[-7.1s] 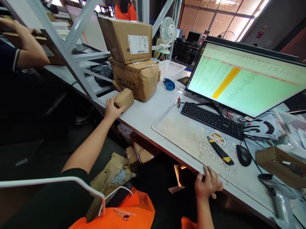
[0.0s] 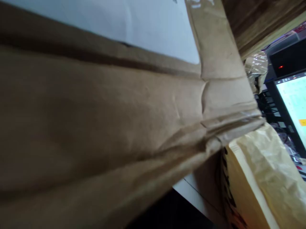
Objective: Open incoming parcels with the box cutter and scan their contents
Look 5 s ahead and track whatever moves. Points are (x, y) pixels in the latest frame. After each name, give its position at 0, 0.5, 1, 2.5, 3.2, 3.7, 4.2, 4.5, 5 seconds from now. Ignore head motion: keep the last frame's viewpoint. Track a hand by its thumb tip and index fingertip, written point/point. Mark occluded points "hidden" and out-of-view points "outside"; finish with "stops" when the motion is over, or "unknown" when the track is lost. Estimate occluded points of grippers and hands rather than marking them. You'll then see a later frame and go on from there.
small taped box with shipping label: hidden (91, 136) hidden outside outside outside outside outside outside
black and yellow box cutter: hidden hidden (279, 207) (279, 207) (279, 207) (279, 207) (279, 200) outside outside

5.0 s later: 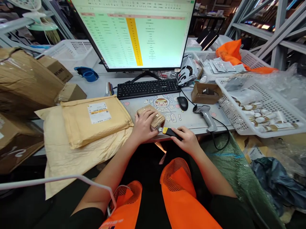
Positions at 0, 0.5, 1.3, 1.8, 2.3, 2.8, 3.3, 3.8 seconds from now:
small taped box with shipping label: (152, 118) (151, 118) (154, 115) (154, 113) (159, 121) (163, 123) (144, 119) (151, 128)
black and yellow box cutter: (171, 133) (186, 123) (173, 134) (175, 126) (174, 127) (173, 127) (184, 115) (185, 120)
left hand: (156, 129)/(157, 114) (154, 129)/(157, 116) (155, 128)/(156, 113) (158, 126)/(155, 114) (154, 127)/(151, 114) (163, 135)/(154, 114) (136, 117)/(148, 116) (153, 128)/(162, 127)
right hand: (173, 135)/(171, 128) (185, 127)/(185, 121) (174, 137)/(172, 130) (179, 127)/(178, 121) (176, 130)/(175, 123) (175, 131)/(173, 123) (184, 119)/(185, 114) (160, 135)/(152, 119)

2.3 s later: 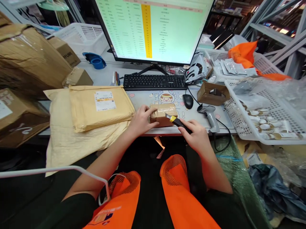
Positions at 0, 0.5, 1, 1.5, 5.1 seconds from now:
small taped box with shipping label: (163, 116) (167, 118) (148, 112) (155, 121) (149, 125)
black and yellow box cutter: (178, 123) (176, 123) (188, 113) (190, 117) (190, 117)
left hand: (157, 121)/(156, 108) (166, 130)/(159, 108) (141, 109)/(152, 109) (156, 121)/(165, 122) (142, 135)/(145, 117)
right hand: (180, 126)/(179, 119) (178, 127)/(177, 120) (187, 116)/(189, 112) (165, 129)/(157, 112) (157, 146)/(167, 116)

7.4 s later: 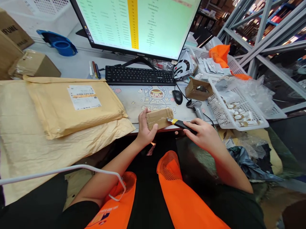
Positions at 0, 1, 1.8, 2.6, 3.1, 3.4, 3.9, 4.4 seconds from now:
black and yellow box cutter: (183, 125) (178, 107) (178, 111) stops
left hand: (157, 124)/(147, 108) (164, 120)/(160, 102) (167, 106)/(167, 111) (169, 101)/(161, 114) (162, 104)/(153, 112) (158, 104)/(152, 110) (162, 123)/(155, 107) (156, 121)/(157, 113)
right hand: (185, 129)/(183, 122) (180, 111)/(180, 107) (169, 113)/(167, 112) (173, 106)/(168, 114) (171, 109)/(171, 113) (173, 107)/(169, 111) (163, 112)/(164, 106) (159, 112)/(154, 106)

